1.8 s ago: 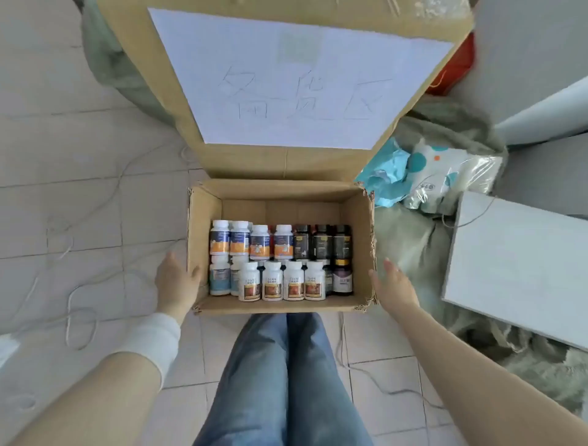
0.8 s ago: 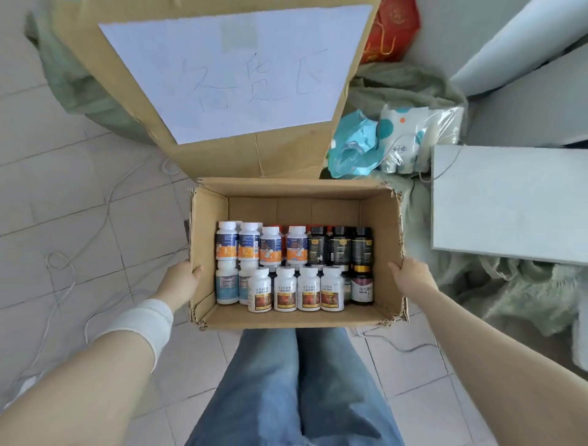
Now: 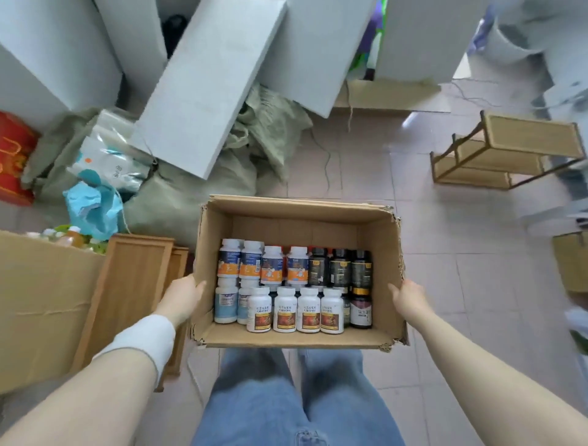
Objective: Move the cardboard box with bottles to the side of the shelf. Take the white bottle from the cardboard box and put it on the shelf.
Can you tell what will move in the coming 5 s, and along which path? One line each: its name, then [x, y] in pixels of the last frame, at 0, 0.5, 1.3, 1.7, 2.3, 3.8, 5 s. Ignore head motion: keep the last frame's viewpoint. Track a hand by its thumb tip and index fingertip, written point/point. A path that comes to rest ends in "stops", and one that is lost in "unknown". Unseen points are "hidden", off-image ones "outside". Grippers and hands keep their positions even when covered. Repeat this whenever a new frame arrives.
open cardboard box: [300, 272] [457, 276] [582, 192] outside [587, 120] [537, 129] [537, 129]
white bottle with brown label: [259, 310] [426, 286] [561, 181] outside outside hidden hidden
white bottle with brown label: [285, 310] [440, 299] [567, 198] outside outside [569, 133] hidden
white bottle with brown label: [309, 311] [459, 311] [587, 209] outside outside [573, 134] outside
white bottle with brown label: [332, 312] [479, 322] outside outside outside [584, 134] outside
orange, blue and white bottle: [229, 259] [412, 234] [555, 145] [587, 116] [562, 95] [531, 105] [531, 105]
orange, blue and white bottle: [251, 260] [426, 245] [566, 157] outside [573, 99] [542, 106] [542, 106]
orange, blue and white bottle: [272, 266] [441, 259] [575, 171] outside [583, 106] [551, 111] hidden
orange, blue and white bottle: [297, 267] [461, 270] outside outside outside [561, 114] hidden
black bottle: [318, 268] [483, 280] outside outside outside [570, 116] hidden
black bottle: [340, 269] [501, 291] outside outside outside [581, 116] hidden
left hand: [204, 278]/[198, 284] [394, 233]/[381, 237] [541, 136]/[529, 144] [575, 110]/[562, 118] [560, 94]/[549, 104] [578, 121]/[560, 123] outside
right hand: [392, 283]/[401, 287] [544, 324]/[543, 336] outside outside outside [586, 130]/[584, 135] outside

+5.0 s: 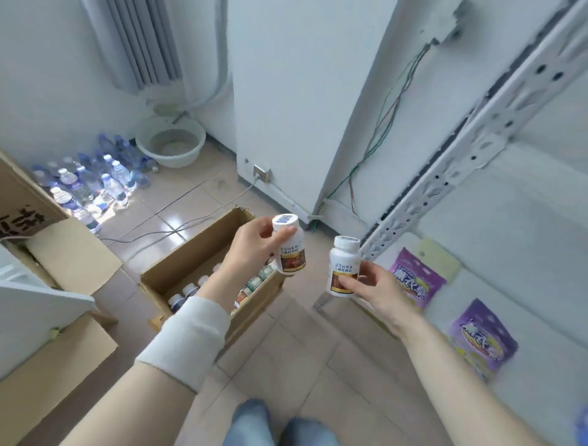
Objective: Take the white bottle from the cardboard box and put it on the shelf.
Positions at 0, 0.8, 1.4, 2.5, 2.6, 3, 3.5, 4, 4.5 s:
white bottle with brown label: [289, 245] outside outside outside stops
white bottle with brown label: [344, 267] outside outside outside outside stops
left hand: [292, 225]/[287, 220] outside outside outside outside outside [561, 109]/[557, 65] [200, 257]/[194, 239] [209, 300]/[200, 302]
right hand: [336, 280]/[341, 269] outside outside outside outside outside outside [267, 246]/[269, 216] [244, 288]/[243, 275]

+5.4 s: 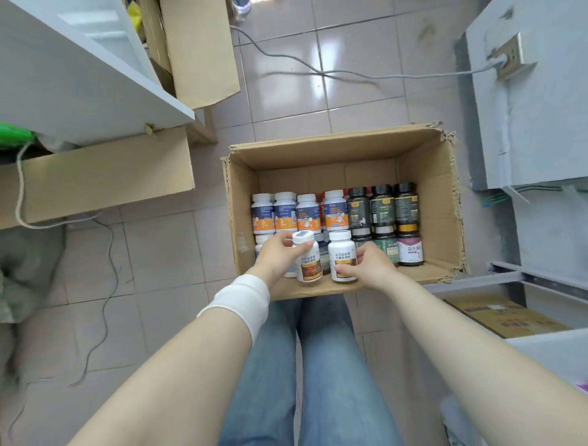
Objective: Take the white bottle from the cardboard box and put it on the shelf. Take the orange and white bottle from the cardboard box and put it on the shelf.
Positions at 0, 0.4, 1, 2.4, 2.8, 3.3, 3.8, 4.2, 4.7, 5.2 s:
white bottle with brown label: [308, 257] [341, 279] hidden hidden hidden hidden hidden hidden hidden hidden
white bottle with brown label: [343, 257] [413, 328] hidden hidden hidden hidden hidden hidden hidden hidden
left hand: [311, 239]/[298, 234] [358, 267]/[353, 246] unknown
right hand: [332, 266]/[350, 259] [392, 344]/[420, 321] unknown

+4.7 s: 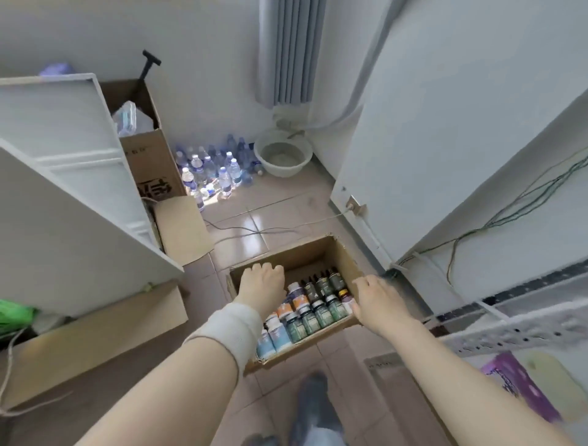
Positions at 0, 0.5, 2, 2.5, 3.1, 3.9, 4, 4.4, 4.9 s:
orange, blue and white bottle: hidden [283, 292] [310, 276] outside hidden outside outside outside outside
orange, blue and white bottle: [298, 296] [298, 296] [370, 286] outside hidden hidden hidden outside outside
left hand: [283, 284]/[278, 271] [281, 298]/[270, 294] [310, 256]/[310, 260] outside unknown
right hand: [348, 296]/[355, 279] [314, 296]/[315, 283] [366, 279]/[365, 282] outside unknown

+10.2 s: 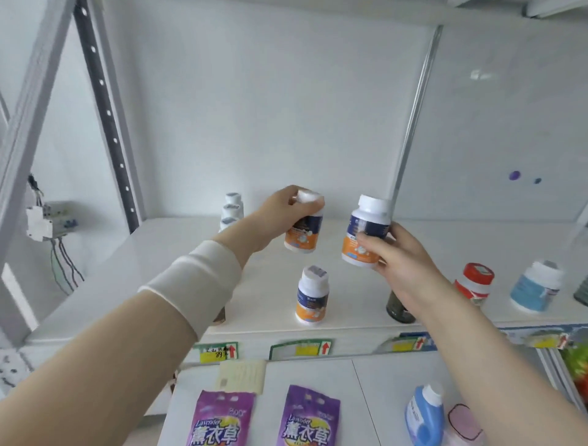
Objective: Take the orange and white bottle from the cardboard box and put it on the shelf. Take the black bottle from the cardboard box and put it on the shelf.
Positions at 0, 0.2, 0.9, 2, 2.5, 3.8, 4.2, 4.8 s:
orange, blue and white bottle: [304, 222] [306, 227] [303, 237] [291, 249] hidden hidden hidden hidden
orange, blue and white bottle: [367, 231] [334, 238] [308, 264] [298, 267] hidden hidden hidden hidden
left hand: [323, 202]/[317, 199] [316, 215]/[309, 209] [313, 235]/[305, 226] [129, 270]/[136, 238] outside outside outside outside
right hand: [353, 237]/[355, 221] [322, 246]/[332, 227] [301, 274]/[304, 254] [192, 281]/[199, 247] outside outside outside outside

